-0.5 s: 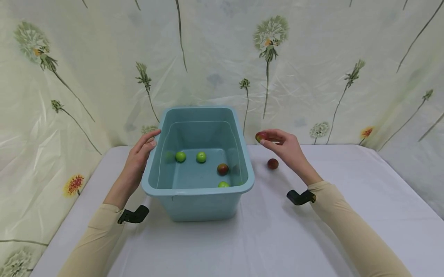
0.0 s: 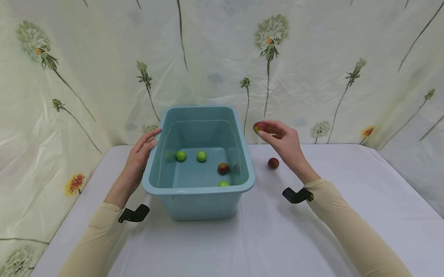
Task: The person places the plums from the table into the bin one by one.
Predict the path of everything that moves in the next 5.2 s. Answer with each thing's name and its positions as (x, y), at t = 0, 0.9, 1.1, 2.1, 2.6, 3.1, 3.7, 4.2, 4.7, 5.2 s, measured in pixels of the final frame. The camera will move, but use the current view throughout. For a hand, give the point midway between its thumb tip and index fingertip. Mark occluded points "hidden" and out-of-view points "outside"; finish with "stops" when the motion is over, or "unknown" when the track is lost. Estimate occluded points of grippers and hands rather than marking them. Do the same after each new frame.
red and green plum: (258, 128) (241, 117) (237, 117) (209, 129) (202, 136) (204, 141) (201, 177) stops
right hand: (268, 129) (251, 118) (247, 118) (220, 129) (213, 138) (213, 143) (214, 141) (218, 134) (239, 129) (252, 130)

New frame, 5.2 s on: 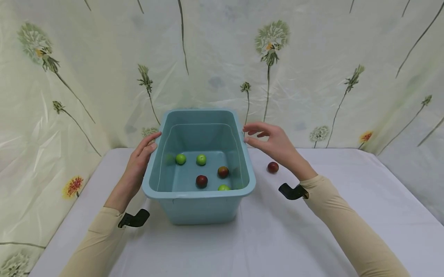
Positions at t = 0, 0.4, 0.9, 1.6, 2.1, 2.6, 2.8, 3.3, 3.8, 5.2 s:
dark red plum: (273, 167) (273, 167) (273, 167) (273, 167) (273, 167) (273, 167) (273, 167) (272, 167) (273, 166) (262, 156)
right hand: (252, 134) (258, 138) (268, 143) (274, 153) (277, 159) (279, 164) (279, 164) (279, 165) (280, 165) (268, 155)

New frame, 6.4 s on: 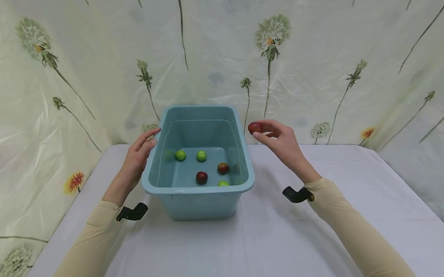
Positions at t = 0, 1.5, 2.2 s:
dark red plum: (255, 129) (209, 130) (204, 144)
right hand: (262, 129) (218, 131) (214, 142)

